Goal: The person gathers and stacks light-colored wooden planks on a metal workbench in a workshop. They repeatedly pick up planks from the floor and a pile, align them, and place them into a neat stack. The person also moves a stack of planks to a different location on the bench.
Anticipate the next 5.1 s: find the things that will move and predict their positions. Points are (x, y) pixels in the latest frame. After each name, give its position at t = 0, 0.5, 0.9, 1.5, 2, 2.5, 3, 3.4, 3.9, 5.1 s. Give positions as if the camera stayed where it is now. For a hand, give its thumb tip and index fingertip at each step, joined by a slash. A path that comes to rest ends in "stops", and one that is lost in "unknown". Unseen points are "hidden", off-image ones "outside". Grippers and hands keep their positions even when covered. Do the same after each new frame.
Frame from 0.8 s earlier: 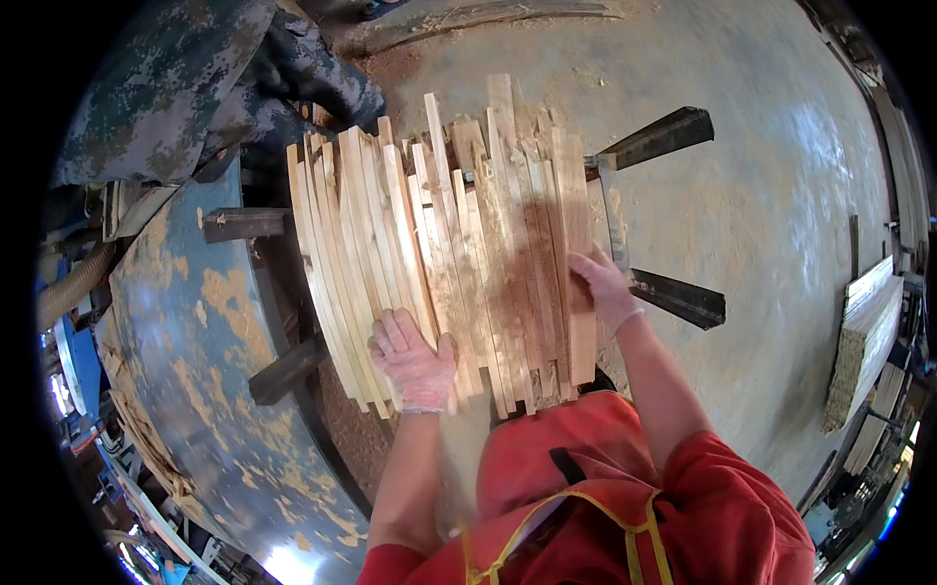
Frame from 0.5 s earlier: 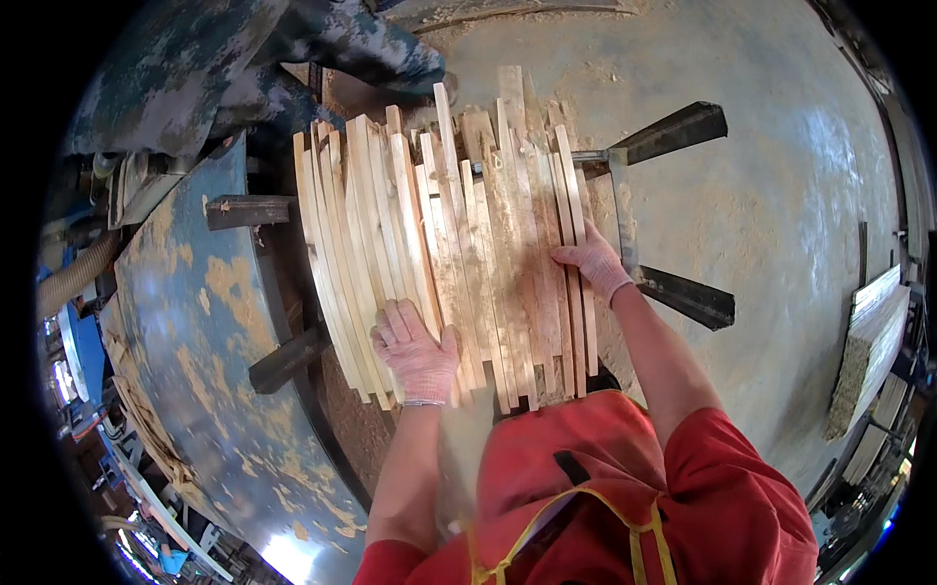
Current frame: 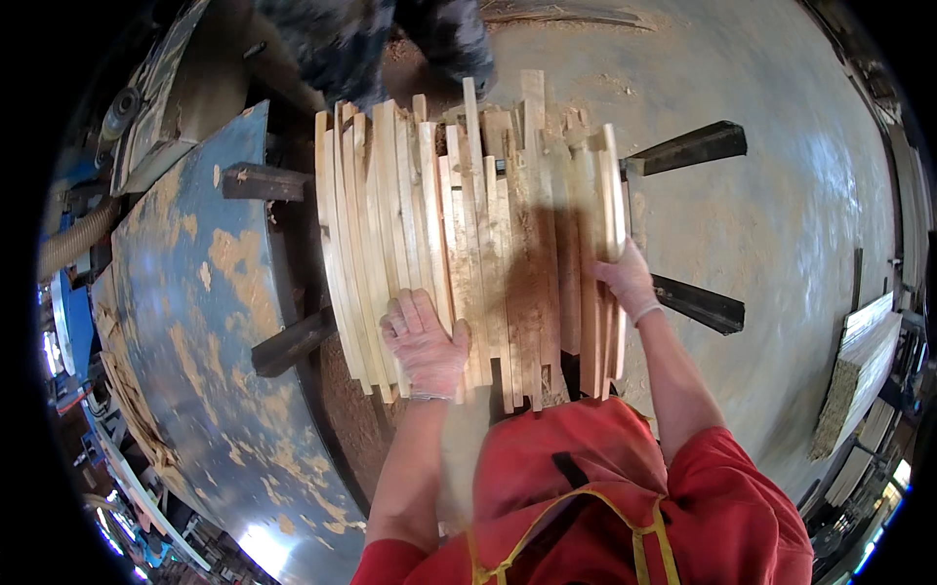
small bunch of pale wooden slats: (603, 256) (456, 234) (464, 239) (464, 239) (464, 239) (464, 239) (464, 239) (464, 239) (464, 239) (471, 235)
wide flat wooden plank: hidden (571, 220) (572, 229) (571, 247) (540, 257) (557, 263) (545, 258) (567, 252) (574, 262) hidden
bundle of sawdust-covered wooden slats: (527, 263) (527, 263) (527, 263) (527, 263) (527, 263) (527, 263) (520, 264) (539, 256) (546, 265) (351, 237)
left hand: (459, 327)/(414, 292) (487, 325)/(434, 285) (491, 326)/(443, 285) (492, 323)/(441, 280) (505, 333)/(464, 289) (506, 333)/(468, 292) (536, 406)/(509, 374) (565, 387)/(536, 381) (561, 315)/(527, 296) (393, 276)/(336, 252)
right hand: (589, 264)/(604, 243) (456, 242)/(486, 212) (563, 243)/(578, 236) (563, 253)/(579, 233) (509, 249)/(527, 223) (555, 246)/(558, 241) (527, 271)/(552, 242) (545, 262)/(567, 233) (556, 270)/(560, 243) (461, 240)/(483, 213)

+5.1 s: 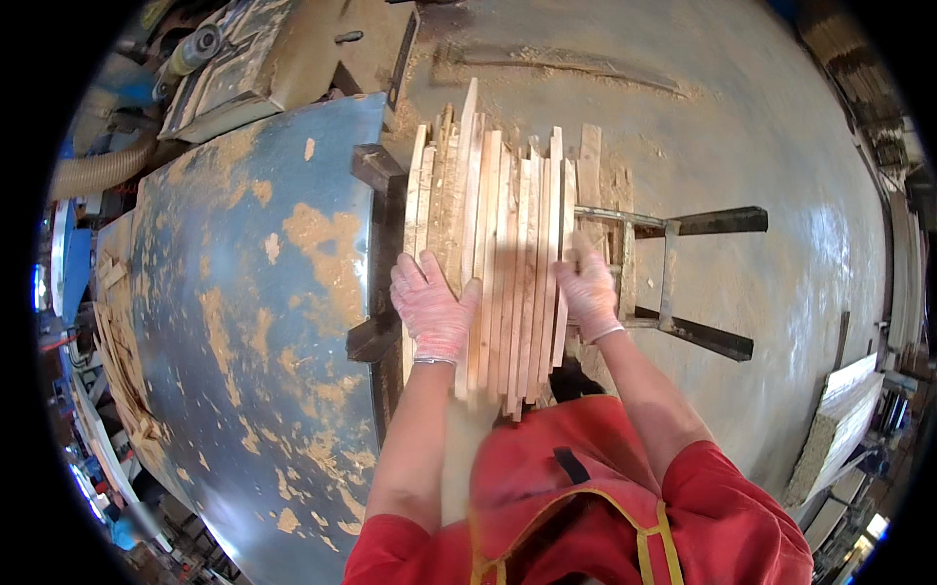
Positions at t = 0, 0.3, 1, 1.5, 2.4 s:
small bunch of pale wooden slats: (553, 263) (544, 262) (504, 230) (497, 217) (497, 217)
stack of pale wooden slats: (505, 271) (505, 271) (505, 271) (533, 254) (519, 240)
left hand: (471, 285)/(422, 251) (476, 301)/(431, 258) (518, 322)/(466, 275) (502, 323)/(461, 286) (531, 328)/(500, 289)
right hand: (542, 266)/(558, 247) (528, 280)/(568, 248) (481, 267)/(510, 237) (526, 270)/(537, 248) (540, 275)/(528, 237)

